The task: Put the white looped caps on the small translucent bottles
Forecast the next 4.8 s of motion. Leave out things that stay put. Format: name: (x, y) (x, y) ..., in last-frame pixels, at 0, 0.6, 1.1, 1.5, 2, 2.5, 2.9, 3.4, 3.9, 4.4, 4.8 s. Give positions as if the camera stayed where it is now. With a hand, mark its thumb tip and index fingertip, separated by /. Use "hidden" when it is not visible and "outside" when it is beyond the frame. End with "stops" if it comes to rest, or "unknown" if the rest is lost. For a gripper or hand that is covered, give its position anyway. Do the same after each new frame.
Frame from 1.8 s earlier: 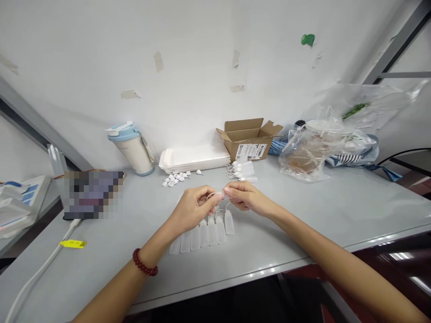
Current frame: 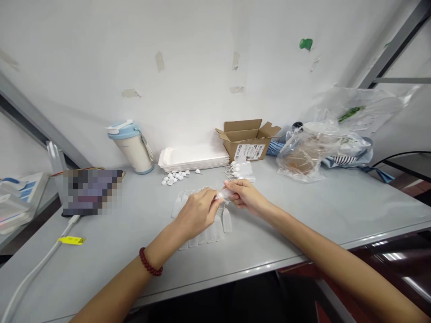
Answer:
small translucent bottle: (226, 193) (227, 191) (240, 167) (245, 162) (242, 163) stops
small translucent bottle: (227, 222) (227, 222) (227, 222) (227, 222) (227, 222) (227, 222) (226, 221) (231, 207) (218, 196) (220, 195) (216, 192)
small white cap: (220, 196) (221, 195) (234, 166) stops
small white cap: (197, 171) (197, 171) (197, 171) (191, 172) (184, 173) (178, 174) (185, 177) (200, 187) (206, 186) stops
left hand: (221, 199)/(217, 207) (227, 195)/(219, 213) (205, 179)/(208, 181) (191, 174)/(202, 175) (190, 173)/(197, 177) (180, 173)/(180, 171) (189, 178)/(189, 177) (204, 189)/(205, 186) (211, 186)/(209, 186) (213, 189)/(209, 190) (210, 189)/(207, 182)
right hand: (223, 180)/(233, 192) (225, 179)/(227, 193) (241, 162)/(240, 170) (250, 161)/(246, 157) (247, 162)/(240, 159) (243, 163)/(236, 162) (229, 210)/(238, 217) (231, 210)/(243, 216) (217, 201)/(224, 203) (217, 199)/(224, 198) (213, 198)/(219, 202)

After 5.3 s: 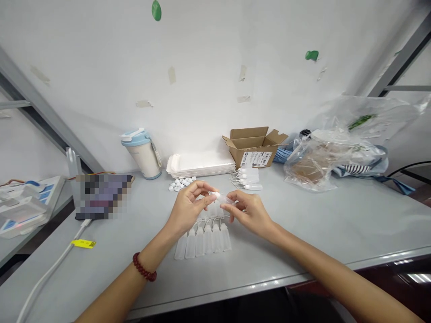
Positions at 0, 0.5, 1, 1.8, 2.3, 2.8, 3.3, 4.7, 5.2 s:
small translucent bottle: (226, 200) (227, 196) (224, 199) (226, 199) (256, 160) (251, 165) (249, 170) stops
small translucent bottle: (219, 208) (219, 208) (219, 208) (219, 208) (219, 208) (219, 208) (219, 208) (218, 191) (214, 197)
small white cap: (217, 196) (217, 193) (216, 198) (217, 200) (248, 159) (243, 166) (242, 170) stops
small white cap: hidden hidden hidden hidden hidden hidden (175, 188) (204, 188) (205, 191)
left hand: (217, 195)/(214, 192) (212, 187)/(209, 203) (218, 193)/(213, 209) (220, 202)/(219, 208) (173, 180)/(175, 181) (176, 189)/(178, 185) (175, 191)/(179, 188) (207, 188)/(208, 192) (206, 192)/(213, 189)
right hand: (221, 206)/(227, 205) (226, 200)/(231, 200) (226, 202)/(228, 203) (223, 200)/(229, 202) (262, 160)/(262, 159) (250, 164)/(247, 163) (250, 164)/(248, 163) (218, 199)/(223, 200) (218, 204)/(220, 210)

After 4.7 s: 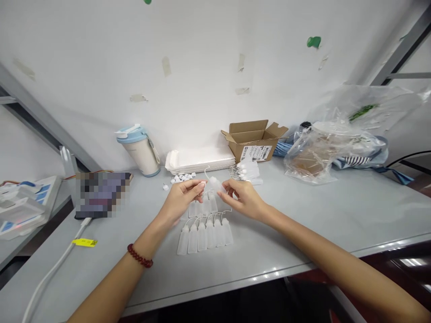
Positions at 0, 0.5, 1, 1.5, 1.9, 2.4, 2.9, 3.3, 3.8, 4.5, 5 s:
small white cap: (203, 184) (205, 187) (209, 192) (211, 196) (212, 195) (210, 191) (212, 191) (211, 195) (208, 192) stops
left hand: (206, 183)/(208, 187) (206, 188)/(212, 185) (209, 194)/(212, 196) (211, 194)/(203, 210) (212, 193)/(209, 207) (212, 194)/(213, 198) (214, 193)/(213, 201) (216, 194)/(210, 208) (213, 191)/(208, 204) (213, 191)/(211, 199) (212, 191)/(212, 200)
right hand: (218, 194)/(223, 195) (218, 199)/(220, 205) (221, 187)/(230, 200) (222, 184)/(228, 197) (221, 183)/(229, 196) (219, 187)/(220, 191) (221, 182)/(228, 198) (220, 183)/(233, 202) (219, 188)/(222, 195) (222, 184)/(228, 197) (223, 181)/(231, 195)

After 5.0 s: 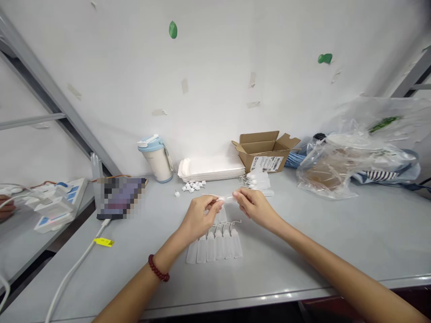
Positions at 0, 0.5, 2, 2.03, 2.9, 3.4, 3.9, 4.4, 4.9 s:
small translucent bottle: (229, 199) (231, 198) (261, 175) stops
small white cap: (221, 200) (223, 199) (251, 174) stops
small white cap: (177, 194) (177, 194) (179, 194) (179, 194) (181, 197) (181, 198) (199, 198) (217, 205) (223, 209)
left hand: (223, 200)/(223, 209) (224, 197)/(220, 214) (179, 196)/(178, 193) (180, 195)/(179, 194) (184, 197)/(180, 201) (183, 197)/(180, 201) (204, 199)/(201, 203) (219, 205)/(218, 207) (225, 210)/(224, 213)
right hand: (234, 191)/(242, 205) (234, 190)/(244, 204) (266, 179)/(264, 177) (266, 180)/(263, 177) (272, 198)/(278, 191) (265, 206)/(270, 197) (264, 200)/(272, 196) (236, 237)/(259, 239) (236, 240)/(259, 246)

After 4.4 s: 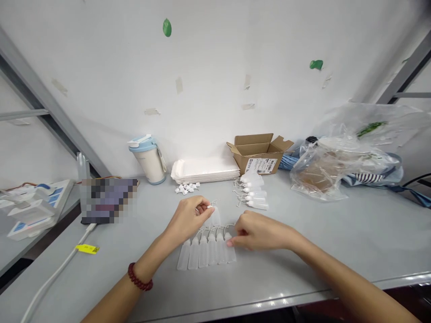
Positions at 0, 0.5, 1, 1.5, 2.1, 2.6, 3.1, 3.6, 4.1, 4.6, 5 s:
small translucent bottle: (230, 250) (235, 249) (231, 216) (224, 215) (227, 207) (225, 207) (224, 208) (225, 207) (224, 210) (225, 205) (227, 204)
small white cap: (211, 208) (217, 212) (219, 212) (216, 206) (216, 203) (218, 205) (216, 207) (216, 206) (215, 210) (217, 205) (217, 205)
left hand: (213, 208)/(212, 211) (219, 214)/(218, 217) (221, 212)/(220, 215) (218, 207)/(222, 205) (218, 207)/(219, 210) (218, 206)/(219, 210) (218, 203)/(216, 218) (218, 203)/(215, 221) (218, 207)/(213, 226) (219, 206)/(218, 212) (217, 202)/(216, 220)
right hand: (230, 242)/(253, 244) (230, 245)/(253, 251) (236, 224)/(240, 228) (229, 225)/(226, 231) (226, 210)/(225, 211) (227, 203)/(231, 214) (226, 198)/(237, 216) (228, 197)/(238, 215) (226, 200)/(235, 214) (226, 204)/(224, 209) (226, 204)/(225, 209)

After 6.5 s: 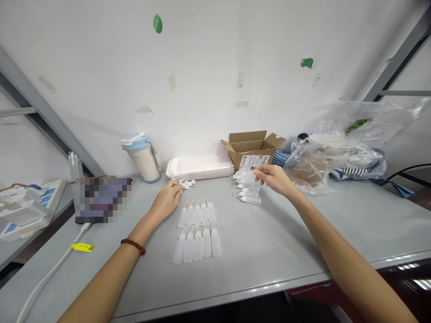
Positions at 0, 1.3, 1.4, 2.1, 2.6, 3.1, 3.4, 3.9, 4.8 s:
small translucent bottle: (211, 213) (211, 213) (211, 213) (226, 192) (215, 201) (220, 200) stops
small white cap: hidden (184, 186) (189, 186) (203, 194) (208, 193) (212, 195) (214, 199) stops
left hand: (181, 191)/(186, 190) (187, 190)/(184, 186) (194, 189)/(190, 183) (205, 194)/(203, 192) (210, 194)/(207, 192) (212, 198)/(212, 192) (215, 199)/(214, 197) stops
right hand: (255, 172)/(255, 177) (222, 204)/(217, 200) (217, 212)/(210, 208) (222, 193)/(225, 194) (217, 203)/(226, 203) (221, 194)/(226, 199) (218, 200)/(228, 203) (216, 206)/(228, 205) (221, 198)/(227, 202)

